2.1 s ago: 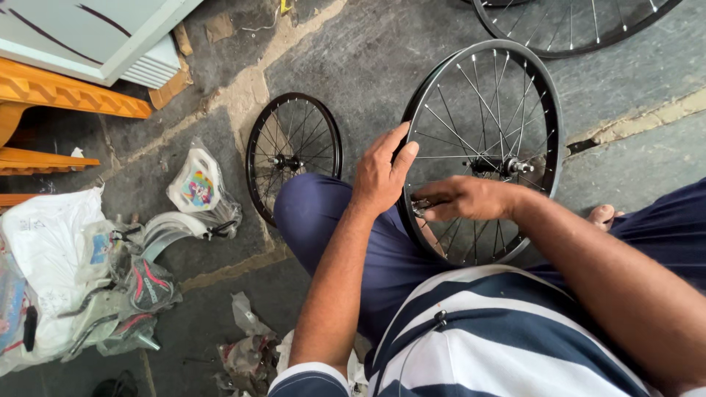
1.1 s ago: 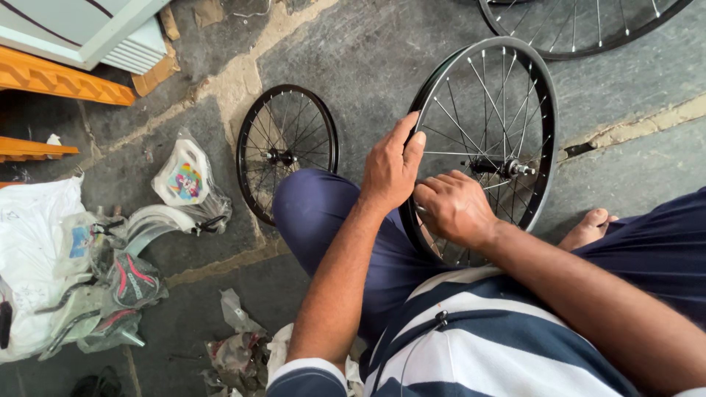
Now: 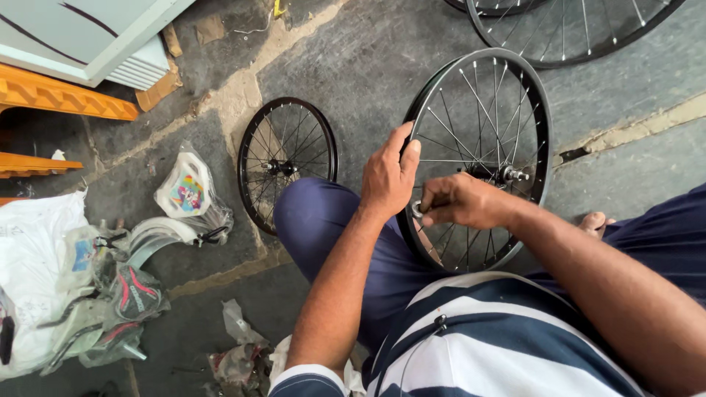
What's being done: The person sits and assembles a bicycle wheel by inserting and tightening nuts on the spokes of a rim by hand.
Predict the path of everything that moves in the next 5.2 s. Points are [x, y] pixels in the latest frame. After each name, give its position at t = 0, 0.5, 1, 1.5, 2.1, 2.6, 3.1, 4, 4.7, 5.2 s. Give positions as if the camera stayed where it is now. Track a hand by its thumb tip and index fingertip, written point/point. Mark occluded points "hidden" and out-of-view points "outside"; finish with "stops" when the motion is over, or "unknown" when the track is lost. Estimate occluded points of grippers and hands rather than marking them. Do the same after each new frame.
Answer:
left hand: [417, 141]/[412, 123] [421, 141]/[416, 121] [423, 143]/[420, 124] [421, 137]/[416, 119] [421, 139]/[417, 122] [421, 143]/[418, 128] [419, 140]/[414, 125] [434, 101]/[429, 83] [409, 147]/[401, 131] [411, 147]/[403, 131]
right hand: [425, 223]/[428, 213] [426, 227]/[421, 205] [426, 216]/[410, 203] [425, 204]/[428, 197] [423, 220]/[425, 211] [427, 224]/[415, 210] [421, 209]/[420, 193] [429, 197]/[431, 194] [415, 197]/[410, 191] [424, 213]/[420, 202]

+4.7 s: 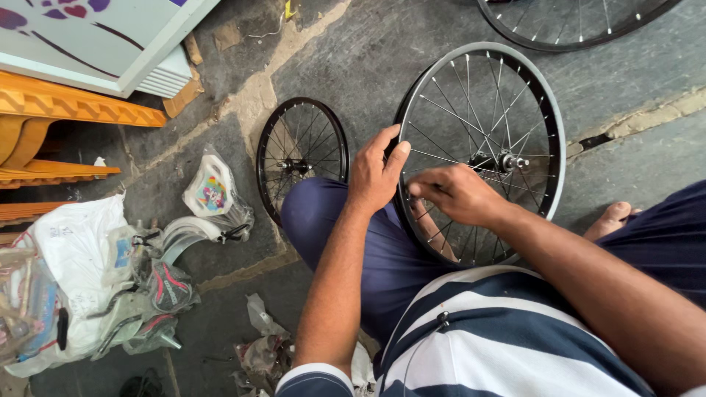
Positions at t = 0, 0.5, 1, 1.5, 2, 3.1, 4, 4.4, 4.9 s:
right hand: [414, 193]/[410, 186] [422, 209]/[418, 197] [423, 206]/[431, 186] [415, 196]/[421, 189] [415, 217]/[416, 199] [411, 200]/[420, 189] [417, 214]/[410, 193] stops

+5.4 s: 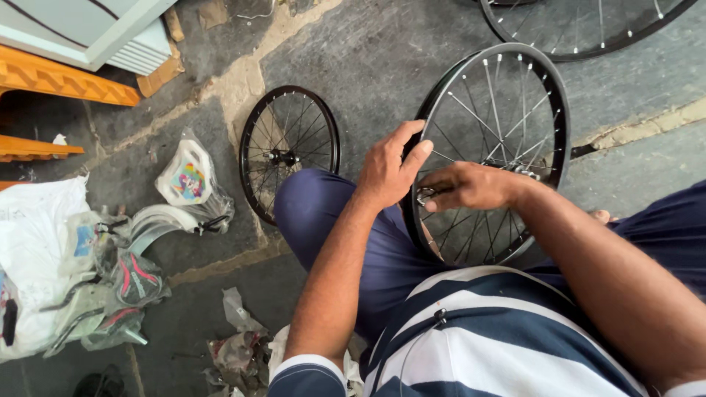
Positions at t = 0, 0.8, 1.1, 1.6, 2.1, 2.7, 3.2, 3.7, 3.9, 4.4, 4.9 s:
black spoked bicycle wheel: [488, 157] [493, 158] [472, 155] [475, 155] [481, 157] stops
small round metal spoke wrench: [425, 195] [430, 195] [430, 230] [437, 222] [429, 211] [420, 197] [420, 198] [420, 199] [419, 195] [418, 197] [419, 201]
left hand: [428, 143]/[421, 123] [434, 143]/[425, 120] [425, 131]/[414, 107] [417, 130]/[406, 114] [421, 138]/[409, 122] [417, 134]/[407, 118] [420, 135]/[409, 120] stops
right hand: [426, 210]/[419, 192] [425, 215]/[429, 199] [428, 246]/[426, 235] [440, 231]/[439, 219] [415, 202]/[415, 196] [426, 205]/[422, 199] [420, 213]/[423, 188] [425, 219]/[416, 190] [426, 207]/[425, 195] [426, 201]/[430, 196] [429, 208]/[410, 196]

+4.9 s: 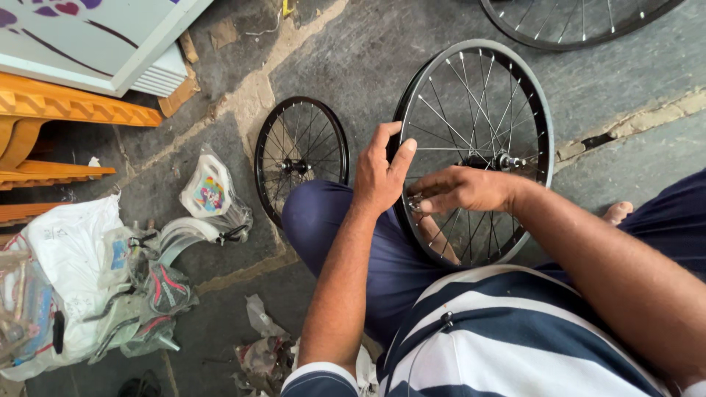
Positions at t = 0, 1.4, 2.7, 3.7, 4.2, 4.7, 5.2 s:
small round metal spoke wrench: [415, 203] [417, 200] [412, 196] [410, 200] [412, 199] [421, 204] [430, 210]
left hand: [412, 140]/[401, 124] [412, 137]/[402, 123] [413, 138]/[401, 122] [408, 138]/[396, 123] [410, 139]/[398, 124] [401, 128]/[400, 123] [405, 144]/[400, 123]
right hand: [423, 209]/[406, 198] [423, 219]/[426, 203] [424, 207]/[415, 194] [416, 209]/[413, 189] [414, 214]/[407, 201] [409, 194]/[411, 189] [431, 220]/[432, 210]

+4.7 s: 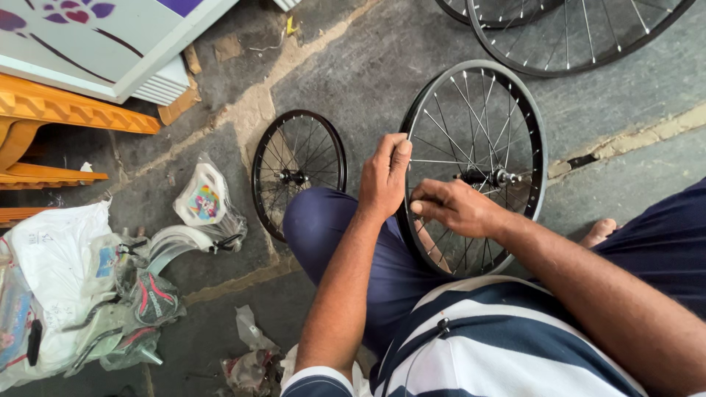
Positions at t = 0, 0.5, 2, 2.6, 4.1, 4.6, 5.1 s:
black spoked bicycle wheel: [473, 169] [474, 176] [483, 170] [484, 169] [484, 169] [483, 172] [488, 175]
small round metal spoke wrench: [424, 218] [433, 224] [427, 203] [424, 199] [421, 201] [423, 197] [424, 206]
left hand: [408, 144]/[407, 141] [412, 159]/[407, 140] [418, 162]/[413, 146] [418, 161]/[414, 145] [418, 162]/[413, 147] [416, 163]/[410, 147] [421, 166]/[415, 148]
right hand: [414, 207]/[415, 203] [434, 233]/[435, 224] [423, 218]/[432, 195] [423, 218]/[419, 194] [421, 210]/[417, 194] [424, 211]/[426, 201] [419, 220]/[419, 200]

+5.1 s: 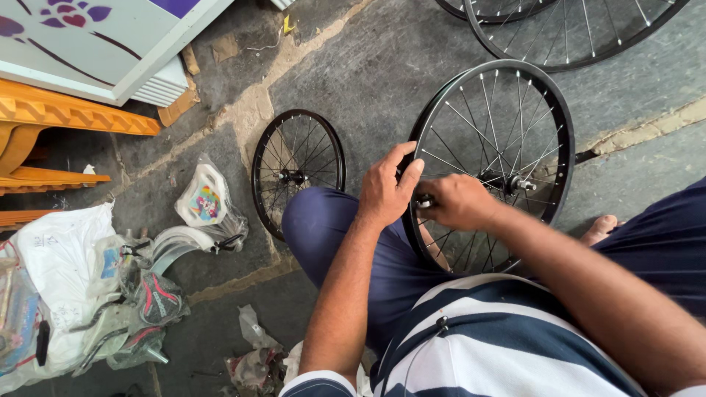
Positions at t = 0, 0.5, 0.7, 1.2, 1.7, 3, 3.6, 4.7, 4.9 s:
black spoked bicycle wheel: [490, 170] [488, 170] [489, 169] [492, 171] [489, 173] [461, 172] [465, 164] stops
small round metal spoke wrench: [425, 202] [424, 203] [422, 196] [428, 199] [424, 200] [426, 195] [410, 195] [407, 201] [409, 200]
left hand: [421, 162]/[414, 143] [422, 161]/[415, 142] [421, 161]/[414, 142] [423, 161]/[416, 142] [420, 160]/[412, 142] [398, 165]/[388, 155] [399, 161]/[389, 152] [396, 160]/[390, 156] [397, 161]/[392, 157]
right hand: [420, 216]/[420, 195] [426, 218]/[423, 195] [423, 211]/[433, 198] [424, 215]/[421, 201] [421, 212]/[425, 191] [428, 212]/[426, 196] [408, 207]/[409, 193] [412, 213]/[407, 193] [414, 214]/[407, 200]

